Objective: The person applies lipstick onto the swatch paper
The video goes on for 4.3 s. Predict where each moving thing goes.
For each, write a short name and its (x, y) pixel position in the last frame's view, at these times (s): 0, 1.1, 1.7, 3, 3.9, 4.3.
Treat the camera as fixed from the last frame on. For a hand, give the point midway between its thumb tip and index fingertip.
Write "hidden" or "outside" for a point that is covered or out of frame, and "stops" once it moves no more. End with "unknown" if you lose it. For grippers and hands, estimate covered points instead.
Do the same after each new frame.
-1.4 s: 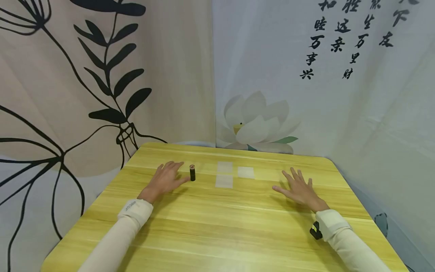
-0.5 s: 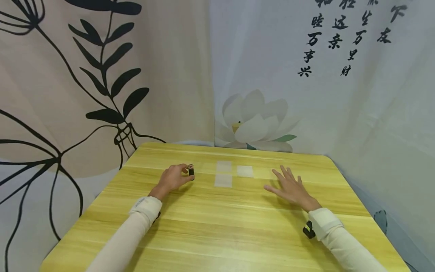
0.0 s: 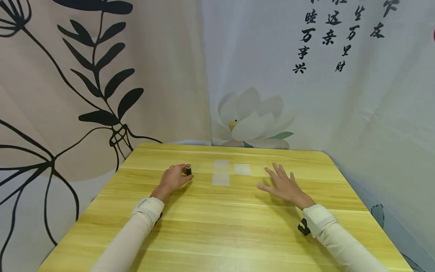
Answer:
black lipstick tube: (188, 175) (203, 168) (215, 172) (222, 175) stops
black and rose-gold lipstick cap: (188, 168) (209, 164) (224, 169) (230, 172) stops
left hand: (188, 173) (203, 168) (215, 173) (222, 177) stops
right hand: (258, 176) (242, 174) (225, 170) (223, 176) stops

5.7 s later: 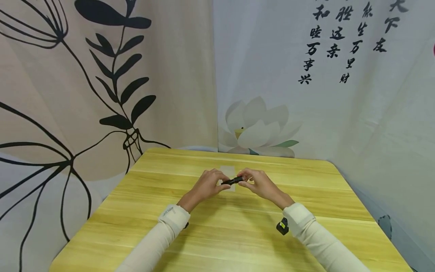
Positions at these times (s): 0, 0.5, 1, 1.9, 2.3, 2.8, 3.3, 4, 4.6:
black lipstick tube: (228, 182) (228, 181) (227, 181) (220, 181) (217, 181) (216, 180) (217, 180) (220, 179) (228, 176)
black and rose-gold lipstick cap: (239, 179) (238, 178) (241, 177) (267, 174) (277, 178) (288, 186) (289, 190) stops
left hand: (226, 186) (226, 184) (225, 183) (217, 184) (215, 184) (214, 183) (214, 184) (218, 183) (226, 180)
right hand: (234, 180) (234, 180) (238, 178) (264, 172) (273, 176) (282, 184) (283, 189) (274, 178) (238, 174)

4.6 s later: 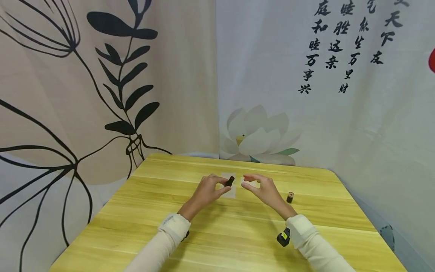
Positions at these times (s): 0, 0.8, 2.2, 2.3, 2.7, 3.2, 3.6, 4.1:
right hand: (238, 180) (229, 181) (228, 182) (229, 182) (229, 182) (229, 181) stops

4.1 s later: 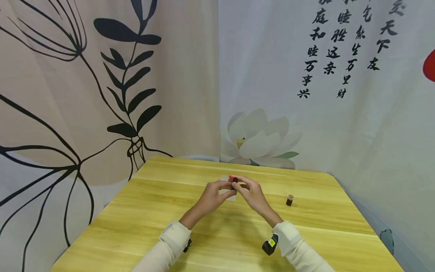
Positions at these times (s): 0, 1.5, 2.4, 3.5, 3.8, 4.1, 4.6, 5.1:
black lipstick tube: (234, 183) (233, 185) (234, 189) (235, 195) (235, 193) stops
left hand: (233, 189) (231, 190) (233, 194) (234, 199) stops

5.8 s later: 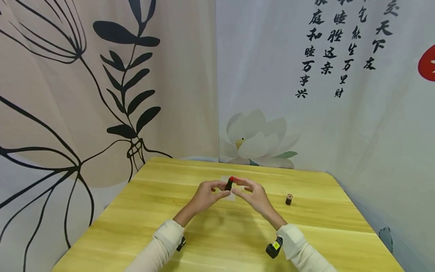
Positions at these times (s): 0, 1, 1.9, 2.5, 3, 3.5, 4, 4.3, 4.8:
black lipstick tube: (229, 184) (218, 168) (221, 172) (222, 173) (223, 173) (223, 173) (223, 175) stops
left hand: (227, 190) (215, 168) (218, 172) (219, 172) (220, 172) (219, 173) (218, 174) stops

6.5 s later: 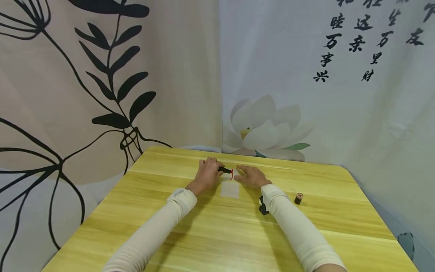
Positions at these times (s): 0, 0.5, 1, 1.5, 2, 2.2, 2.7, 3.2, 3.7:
black lipstick tube: (225, 170) (236, 167) (244, 171) (245, 172) (247, 174) (247, 174) (248, 176) stops
left hand: (220, 170) (232, 168) (241, 170) (241, 171) (243, 172) (243, 173) (243, 176) stops
right hand: (232, 171) (252, 176) (254, 180) stops

